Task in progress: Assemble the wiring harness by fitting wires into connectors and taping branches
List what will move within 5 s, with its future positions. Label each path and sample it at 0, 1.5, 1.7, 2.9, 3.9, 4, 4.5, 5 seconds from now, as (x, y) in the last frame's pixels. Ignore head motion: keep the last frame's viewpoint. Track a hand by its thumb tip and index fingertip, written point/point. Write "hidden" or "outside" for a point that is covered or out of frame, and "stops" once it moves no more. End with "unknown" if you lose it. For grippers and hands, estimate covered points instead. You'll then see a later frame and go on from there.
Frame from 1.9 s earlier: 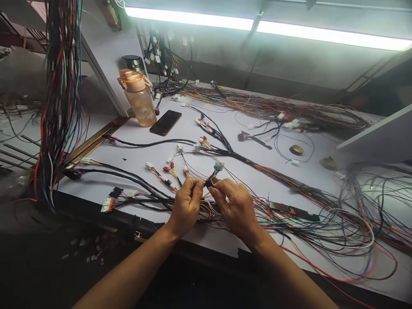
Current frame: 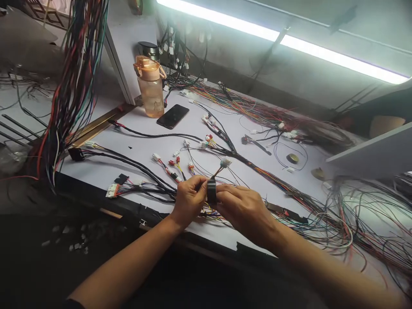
black tape roll: (212, 192) hidden (190, 182) (204, 191) (192, 187) (201, 190) (208, 189) (205, 178)
partly taped multicolored wiring harness: (209, 213) (216, 200) (216, 201) (202, 205) (201, 207) (200, 207) (203, 205) (207, 204)
left hand: (211, 184)/(212, 189) (212, 174)/(211, 176) (208, 170)/(205, 172) (202, 159)/(198, 165) (212, 159)/(204, 163) (207, 158)/(200, 163) (205, 177)/(202, 175) (209, 186)/(208, 186)
right hand: (214, 203)/(213, 206) (205, 179)/(202, 181) (210, 172)/(200, 166) (208, 180)/(205, 179) (201, 184)/(196, 177) (207, 182)/(201, 177) (210, 183)/(211, 180) (202, 180)/(202, 180)

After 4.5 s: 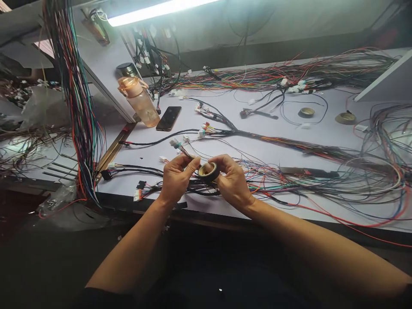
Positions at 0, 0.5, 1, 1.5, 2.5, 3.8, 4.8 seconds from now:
black tape roll: (208, 171) (207, 163) (208, 162) hidden hidden hidden (206, 169)
partly taped multicolored wiring harness: (206, 186) (213, 185) (217, 183) (220, 183) (202, 183) (212, 183) (212, 187)
left hand: (200, 161)/(199, 161) (206, 168)/(205, 168) (208, 161)/(208, 161) (207, 160)/(207, 161) (209, 150)/(202, 155) (205, 168)/(204, 167) (221, 160)/(215, 162)
right hand: (207, 166)/(209, 163) (204, 166)/(205, 166) (214, 165)/(213, 168) (212, 165)/(203, 161) (197, 164)/(199, 164) (208, 169)/(205, 168) (205, 175)/(209, 181)

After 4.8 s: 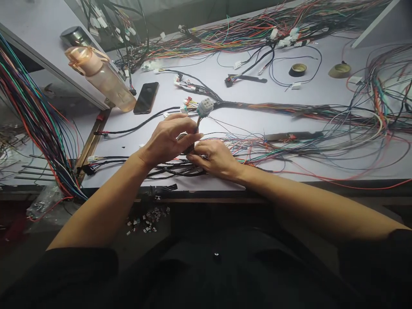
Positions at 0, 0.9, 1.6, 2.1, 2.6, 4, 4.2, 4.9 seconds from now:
black tape roll: (189, 149) (207, 146) (198, 151) hidden hidden (228, 108) stops
partly taped multicolored wiring harness: (196, 167) (198, 162) (194, 168) (196, 168) (200, 166) (189, 167) (185, 170) (199, 167)
left hand: (201, 137)/(195, 140) (181, 140)/(177, 138) (189, 149)/(180, 143) (186, 154)/(182, 152) (184, 155)/(183, 155) (181, 153)/(182, 147) (155, 147)/(160, 148) (171, 171)/(170, 157)
right hand: (188, 156)/(194, 161) (204, 142)/(202, 140) (191, 159)/(181, 148) (194, 155)/(191, 159) (187, 153)/(192, 157) (186, 162)/(188, 160) (188, 162)/(191, 163) (188, 182)/(179, 169)

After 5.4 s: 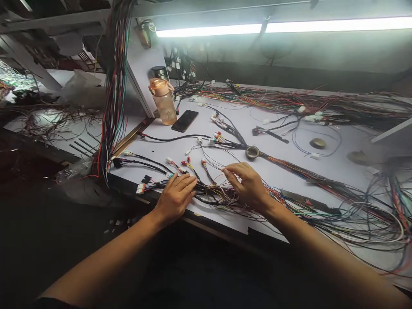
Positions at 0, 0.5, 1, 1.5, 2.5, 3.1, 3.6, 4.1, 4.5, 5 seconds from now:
partly taped multicolored wiring harness: (218, 195) (215, 193) (215, 191) (211, 192) (203, 188) (205, 187) (214, 188) (214, 189) stops
left hand: (193, 194)/(200, 182) (191, 194)/(199, 186) (194, 189)/(197, 181) (187, 140)/(188, 143) (176, 137)/(179, 137) (185, 141)/(185, 137) (200, 149)/(204, 142) (185, 138)/(186, 138) (178, 140)/(184, 140) (175, 140)/(179, 143)
right hand: (224, 173)/(221, 174) (197, 175)/(197, 175) (204, 159)/(207, 159) (204, 170)/(203, 173) (184, 137)/(187, 142) (187, 146)/(185, 147) (200, 151)/(200, 157) (190, 155)/(190, 163) (206, 165)/(205, 172) (222, 138)/(224, 141)

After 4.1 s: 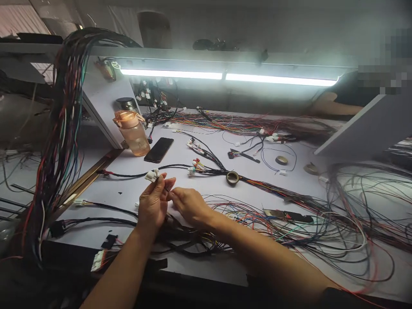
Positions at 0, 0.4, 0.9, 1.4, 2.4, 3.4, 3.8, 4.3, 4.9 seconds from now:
left hand: (162, 176)/(163, 175) (154, 177)/(161, 178) (150, 177)/(155, 182) (152, 179)/(157, 182) (154, 178)/(158, 182) stops
right hand: (170, 195)/(171, 204) (190, 202)/(190, 209) (202, 166)/(205, 169) (203, 161)/(206, 165) (201, 162)/(208, 168) (209, 172)/(204, 166) (205, 167)/(207, 164) (208, 162)/(211, 161) (205, 170)/(205, 171)

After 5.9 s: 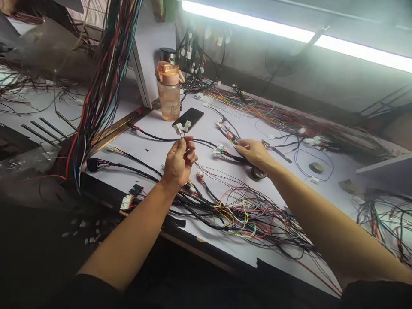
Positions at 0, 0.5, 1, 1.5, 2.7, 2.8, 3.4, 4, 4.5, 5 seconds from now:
left hand: (186, 139)/(191, 139) (186, 135)/(191, 137) (188, 137)/(192, 139) (192, 142)/(197, 144) (203, 147)/(201, 144) (202, 147)/(201, 144) (201, 147)/(201, 144) (202, 147)/(202, 145) (202, 148)/(202, 145) (202, 145)/(204, 141)
right hand: (235, 147)/(235, 145) (193, 153)/(201, 164) (211, 155)/(209, 162) (229, 156)/(227, 150) (244, 143)/(235, 148) (244, 143)/(235, 149) (238, 146)/(240, 146) (247, 141)/(250, 142) stops

